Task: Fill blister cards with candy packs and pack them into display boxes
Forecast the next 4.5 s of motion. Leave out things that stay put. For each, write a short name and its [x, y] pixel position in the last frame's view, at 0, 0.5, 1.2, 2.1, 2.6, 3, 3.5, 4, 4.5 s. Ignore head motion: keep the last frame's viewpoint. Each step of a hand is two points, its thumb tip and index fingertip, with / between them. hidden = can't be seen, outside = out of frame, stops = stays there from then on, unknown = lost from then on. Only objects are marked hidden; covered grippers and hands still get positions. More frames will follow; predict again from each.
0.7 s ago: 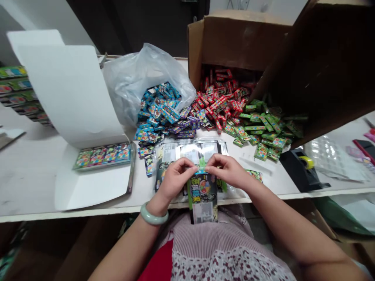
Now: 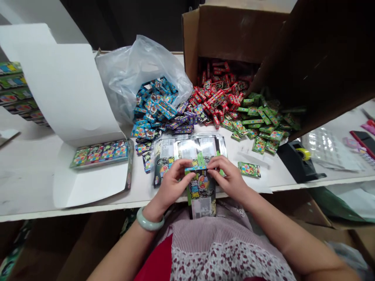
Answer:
black and green candy sleeve in clear wrap: [202, 193] [203, 186] [209, 189] [205, 194] [97, 152] stops
black and green candy sleeve in clear wrap: [186, 150] [186, 150] [186, 150] [186, 150] [186, 150] [186, 150] [191, 169] [195, 154] [186, 163]
left hand: [193, 173]/[193, 165] [194, 166]/[194, 164] [201, 168]/[200, 167] [202, 182]/[201, 170] [93, 156]/[100, 144] [143, 159]/[133, 143] [191, 180]/[178, 155] [187, 162]/[189, 148] [180, 157]/[183, 152]
right hand: [210, 171]/[207, 171] [273, 149]/[271, 150] [241, 160]/[241, 164] [201, 166]/[201, 168] [197, 166]/[195, 166] [195, 156]/[191, 150] [191, 147]/[192, 144] [203, 146]/[203, 152] [197, 163]/[194, 151]

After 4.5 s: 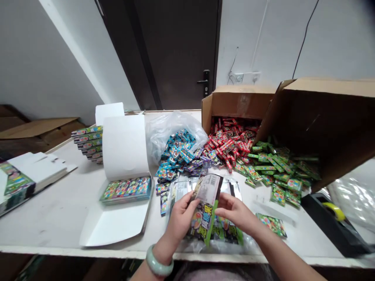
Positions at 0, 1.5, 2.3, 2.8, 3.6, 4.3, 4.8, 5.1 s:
black and green candy sleeve in clear wrap: [204, 207] [216, 206] [214, 212] [211, 216] [222, 239] [222, 245] [220, 247] [217, 249]
left hand: [199, 199]/[201, 195] [205, 205]/[208, 196] [205, 203]/[206, 198] [199, 192]/[198, 187] [205, 212]/[200, 196] [209, 209]/[208, 200] [212, 208]/[210, 208] [207, 216]/[209, 221]
right hand: [215, 208]/[212, 195] [224, 185]/[221, 182] [213, 215]/[219, 214] unknown

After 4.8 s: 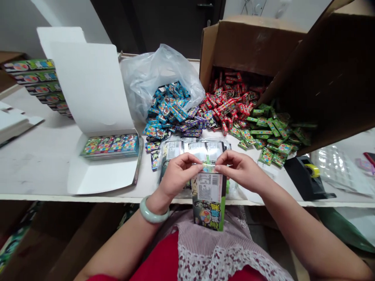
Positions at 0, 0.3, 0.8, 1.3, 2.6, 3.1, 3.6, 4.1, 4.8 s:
black and green candy sleeve in clear wrap: [209, 198] [206, 201] [208, 200] [213, 194] [210, 196] [211, 193] [200, 179] [191, 169] [187, 172]
green candy pack: hidden hidden hidden hidden hidden hidden hidden [275, 144] [217, 153]
left hand: [203, 166]/[201, 165] [197, 173]/[199, 178] [200, 178]/[202, 177] [202, 167]/[200, 167] [209, 169]/[206, 168] [206, 167]/[204, 163] unknown
right hand: [214, 167]/[216, 168] [216, 176]/[214, 175] [218, 176]/[215, 176] [267, 156]/[263, 155] [209, 165]/[213, 167] [207, 164]/[209, 164] [262, 143]/[260, 140] [282, 143]/[282, 144] [234, 152]/[227, 149]

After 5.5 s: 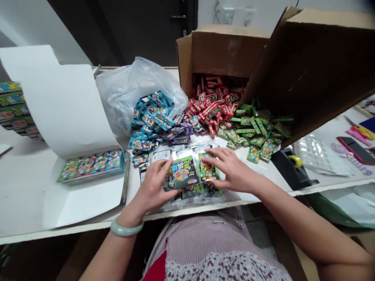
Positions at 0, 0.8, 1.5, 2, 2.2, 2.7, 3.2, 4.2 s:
black and green candy sleeve in clear wrap: [178, 173] [182, 174] [183, 181] [184, 173] [175, 172] [169, 170] [173, 175] [182, 180]
green candy pack: [207, 167] [208, 166] [208, 179] hidden hidden hidden hidden hidden
red candy pack: hidden hidden hidden hidden hidden [222, 128] [208, 159] [207, 176]
left hand: [177, 186]/[174, 158] [183, 192]/[178, 160] [184, 196]/[180, 165] [186, 189]/[180, 162] [179, 184]/[171, 160] [175, 183]/[164, 158] [179, 190]/[169, 163] [184, 196]/[180, 164]
right hand: [214, 180]/[203, 160] [213, 179]/[206, 161] [211, 190]/[197, 170] [200, 170]/[196, 158] [215, 135]/[216, 131] [228, 126]/[228, 130] [217, 156]/[212, 153] [214, 184]/[197, 167]

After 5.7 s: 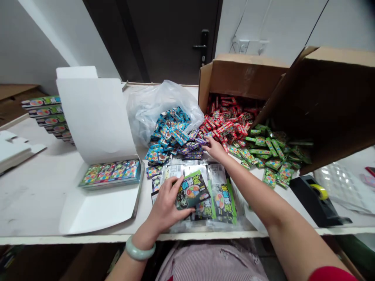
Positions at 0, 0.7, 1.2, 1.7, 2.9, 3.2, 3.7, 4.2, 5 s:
black and green candy sleeve in clear wrap: [189, 191] [188, 193] [190, 195] [195, 196] [178, 193] [187, 195] [189, 196] [200, 201] [216, 227]
purple candy pack: [202, 142] [223, 178] [225, 175] [217, 190] hidden hidden hidden hidden hidden
blue candy pack: hidden hidden hidden hidden [215, 163] [221, 177] [222, 175] [225, 199] [216, 193]
left hand: [190, 207]/[184, 177] [190, 208]/[185, 178] [191, 212]/[188, 180] [195, 215]/[189, 181] [182, 208]/[177, 178] [189, 212]/[185, 180] [191, 213]/[189, 181] [200, 220]/[199, 185] [210, 211]/[203, 194]
right hand: [204, 147]/[203, 139] [225, 170]/[222, 158] [224, 186]/[221, 165] [211, 209]/[205, 177] [221, 167]/[218, 161] [222, 188]/[221, 168] [220, 186]/[216, 166] [224, 214]/[213, 186] [221, 201]/[217, 192]

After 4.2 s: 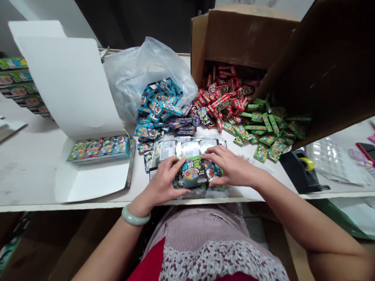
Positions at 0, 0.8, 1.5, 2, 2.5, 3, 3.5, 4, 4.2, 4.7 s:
black and green candy sleeve in clear wrap: [187, 173] [201, 194] [196, 189] [198, 198] [194, 198] [196, 199] [198, 192] [201, 190] [201, 192] [200, 195]
blue candy pack: [212, 170] [203, 165] [196, 161] [197, 170] [192, 173] [195, 173] hidden hidden hidden hidden
left hand: [188, 189]/[187, 158] [197, 181]/[191, 166] [190, 181]/[184, 161] [187, 171]/[188, 165] [189, 171]/[187, 174] [189, 178]/[188, 175] [187, 170]/[188, 167] [190, 168]/[190, 166] [191, 169]/[192, 167] [193, 171]/[194, 171]
right hand: [210, 183]/[200, 158] [207, 172]/[203, 164] [207, 166]/[207, 158] [208, 170]/[206, 163] [197, 172]/[201, 175] [205, 176]/[201, 172] [232, 160]/[229, 153] [261, 158]/[260, 161] [266, 156]/[266, 159] [198, 166]/[202, 170]

